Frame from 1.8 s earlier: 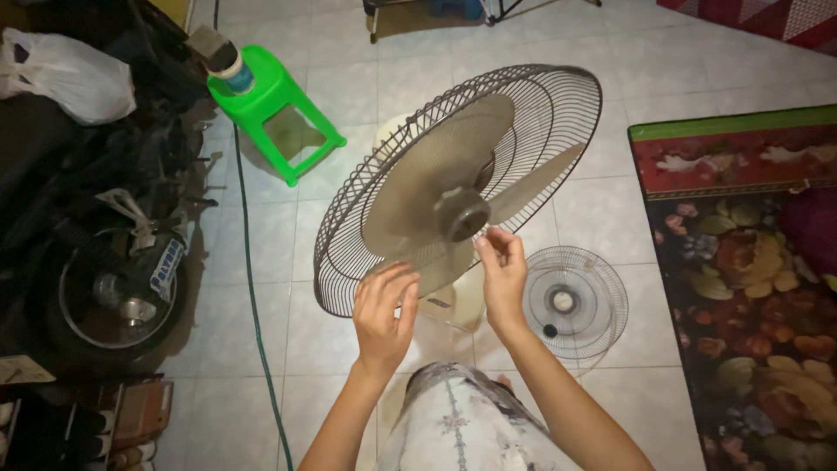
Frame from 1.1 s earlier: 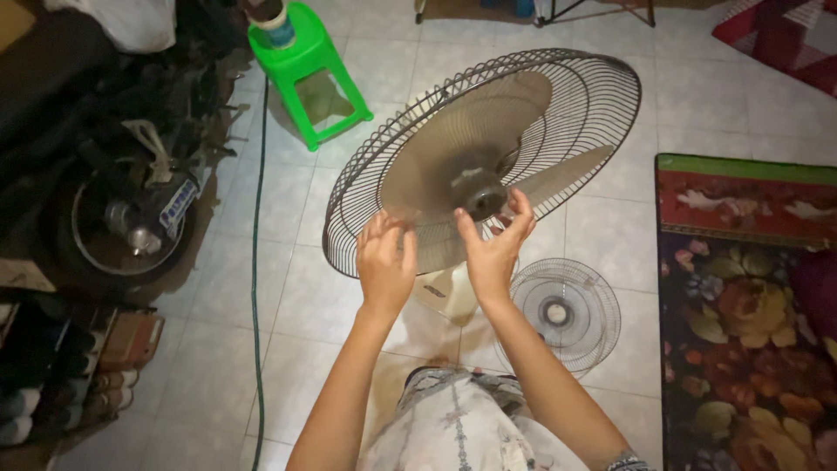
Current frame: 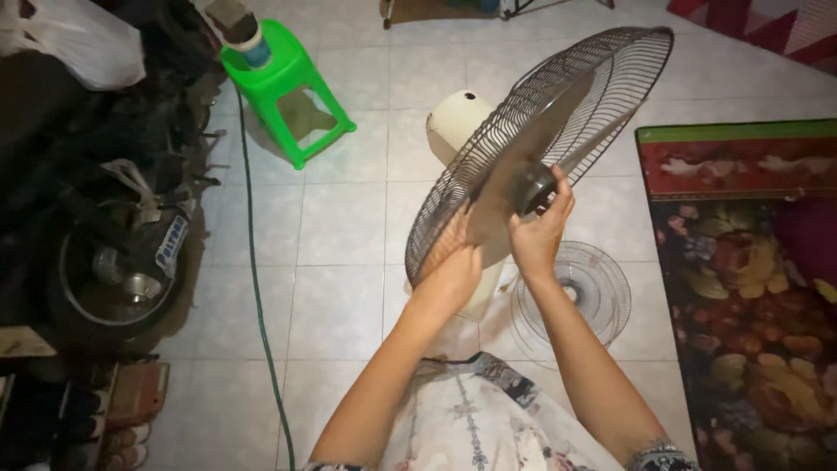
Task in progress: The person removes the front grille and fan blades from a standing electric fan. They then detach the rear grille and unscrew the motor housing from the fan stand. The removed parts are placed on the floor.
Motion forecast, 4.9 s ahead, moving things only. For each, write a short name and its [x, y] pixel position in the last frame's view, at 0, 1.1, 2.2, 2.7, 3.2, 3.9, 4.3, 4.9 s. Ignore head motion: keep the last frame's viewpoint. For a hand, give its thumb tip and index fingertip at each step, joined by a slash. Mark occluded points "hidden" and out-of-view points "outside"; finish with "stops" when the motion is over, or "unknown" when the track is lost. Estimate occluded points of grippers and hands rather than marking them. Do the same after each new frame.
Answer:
translucent three-blade fan propeller: [530, 186] [516, 186] [506, 192] [514, 183] [507, 182] [512, 180] [520, 186] [524, 198]
standing fan head with black wire rear grille: [523, 154] [508, 156] [493, 164] [496, 159] [491, 157] [491, 155] [503, 161] [525, 181]
left hand: [482, 239]/[473, 198] [486, 241]/[479, 202] [477, 216]/[466, 194] [479, 212]/[471, 193] [477, 216]/[471, 200] [475, 236]/[471, 225] [476, 304]/[471, 288] [501, 182]/[504, 122]
right hand: [513, 209]/[557, 167] [504, 209]/[545, 170] [502, 220]/[527, 177] [505, 192]/[537, 181] [500, 200]/[531, 180] [509, 193]/[533, 180] [520, 186]/[531, 183] [507, 197]/[535, 174]

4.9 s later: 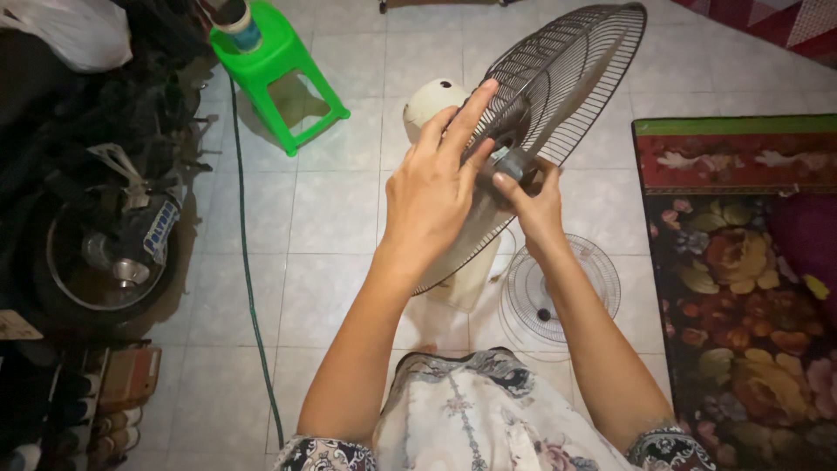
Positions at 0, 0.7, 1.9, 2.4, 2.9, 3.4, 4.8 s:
translucent three-blade fan propeller: [513, 169] [530, 181] [533, 172] [536, 181] [512, 181] [460, 166] [447, 153]
standing fan head with black wire rear grille: [507, 133] [525, 140] [525, 138] [528, 141] [515, 134] [453, 133] [451, 109]
left hand: [489, 149]/[492, 84] [477, 170]/[509, 98] [485, 174]/[520, 98] [485, 171]/[524, 98] [460, 165]/[493, 94] [478, 232]/[473, 209] [469, 187]/[434, 178]
right hand: [499, 176]/[528, 156] [502, 200]/[545, 164] [508, 184]/[540, 159] [516, 194]/[551, 170] [512, 188]/[533, 168] [473, 189]/[497, 156] [469, 175]/[455, 122]

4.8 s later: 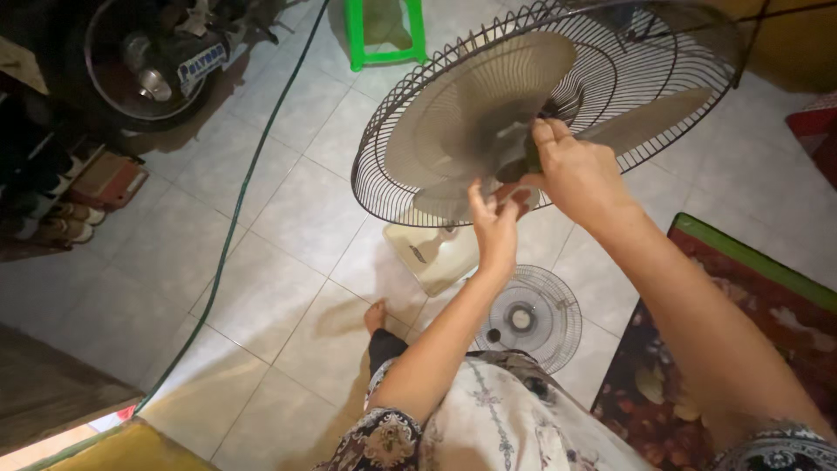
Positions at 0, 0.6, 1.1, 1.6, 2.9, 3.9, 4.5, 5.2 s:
translucent three-blade fan propeller: [514, 152] [514, 150] [514, 145] [514, 152] [577, 191] [579, 203] stops
standing fan head with black wire rear grille: [539, 111] [540, 110] [534, 108] [534, 111] [559, 154] [570, 161] [562, 156] [572, 152]
left hand: [518, 195]/[485, 172] [510, 167]/[498, 153] [505, 168]/[525, 175] [482, 170]/[525, 185] [513, 249]/[510, 250] [481, 247]/[481, 235] [545, 284]/[554, 276] [616, 110]/[689, 56]
right hand: [527, 182]/[540, 124] [523, 177]/[543, 125] [529, 180]/[538, 127] [534, 193]/[543, 139] [541, 200]/[599, 172] [569, 212]/[602, 198] [558, 207]/[595, 188] [555, 201]/[590, 190]

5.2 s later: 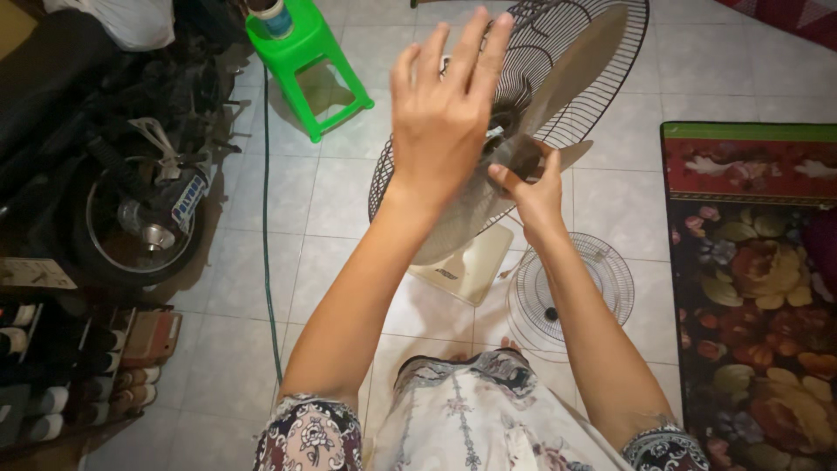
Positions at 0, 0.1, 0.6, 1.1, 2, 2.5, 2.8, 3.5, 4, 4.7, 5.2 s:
translucent three-blade fan propeller: [518, 157] [519, 156] [535, 173] [548, 198] [604, 306] [563, 361] [544, 359] [544, 349] [550, 345] [585, 334] [585, 334]
standing fan head with black wire rear grille: [504, 115] [505, 113] [515, 102] [498, 125] [471, 166] stops
left hand: [477, 80]/[503, 13] [483, 81]/[521, 10] [482, 92]/[546, 23] [468, 93]/[537, 19] [582, 372]/[581, 360] [532, 395]/[520, 383] [523, 387]/[518, 378] [520, 376]/[514, 362] [545, 370]/[537, 354] [588, 357]/[587, 356] [581, 315]/[581, 306]
right hand: [493, 170]/[527, 145] [490, 173]/[528, 138] [517, 182]/[550, 156] [536, 210]/[559, 182] [644, 316]/[608, 296] [615, 401]/[593, 393] [571, 399]/[563, 392] [568, 381]/[565, 372] [571, 373]/[570, 367] [591, 361]/[589, 352] [582, 303]/[574, 295]

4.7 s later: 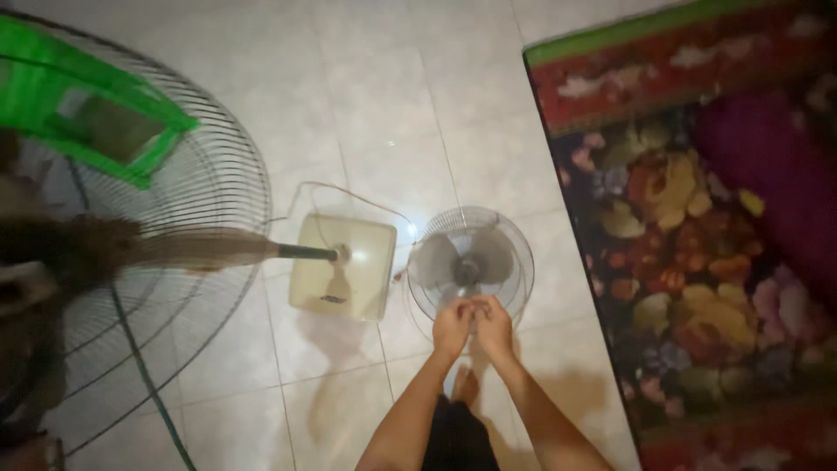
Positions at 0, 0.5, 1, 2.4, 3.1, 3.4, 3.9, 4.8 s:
standing fan head with black wire rear grille: [33, 281] [33, 281] [33, 281] outside outside outside outside outside
white plastic grille lock nut: [20, 288] [20, 288] [20, 288] [77, 279] [104, 268] [118, 264] [78, 307] [133, 282]
left hand: [471, 306]/[472, 304] [380, 305]/[381, 291] [79, 428]/[26, 410] outside outside outside outside outside
right hand: [478, 307]/[474, 298] [398, 277]/[389, 269] [215, 268]/[218, 241] [133, 238]/[175, 209] [159, 229]/[195, 189] [169, 237]/[220, 183] [152, 259]/[193, 217] [187, 247]/[241, 233]

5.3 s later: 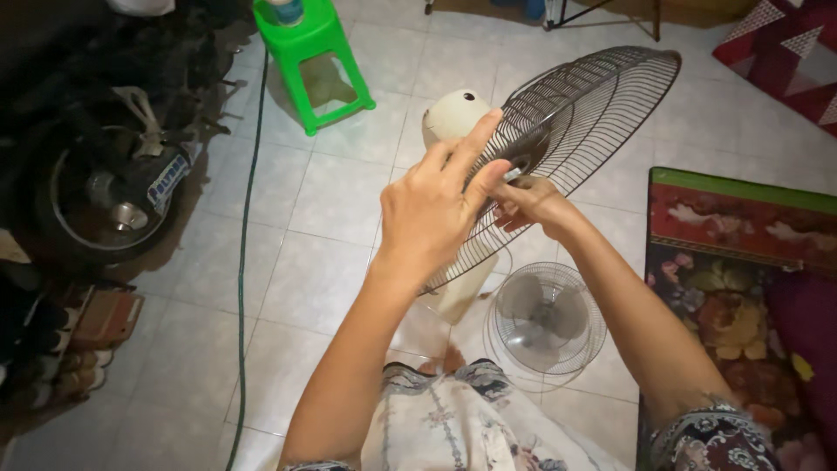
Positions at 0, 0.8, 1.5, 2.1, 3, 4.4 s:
standing fan head with black wire rear grille: [523, 149] [526, 154] [541, 157] [539, 153] [537, 160] [533, 151]
white plastic grille lock nut: [514, 177] [524, 189] [526, 193] [529, 191] [525, 196] [527, 204]
left hand: [506, 171]/[497, 113] [511, 179]/[501, 118] [514, 179]/[504, 120] [521, 178]/[507, 120] [519, 191]/[509, 131] [519, 202]/[511, 138]
right hand: [492, 184]/[495, 201] [493, 205]/[509, 211] [545, 186]/[538, 200] [509, 188]/[527, 189] [510, 196]/[498, 220] [509, 206]/[507, 223]

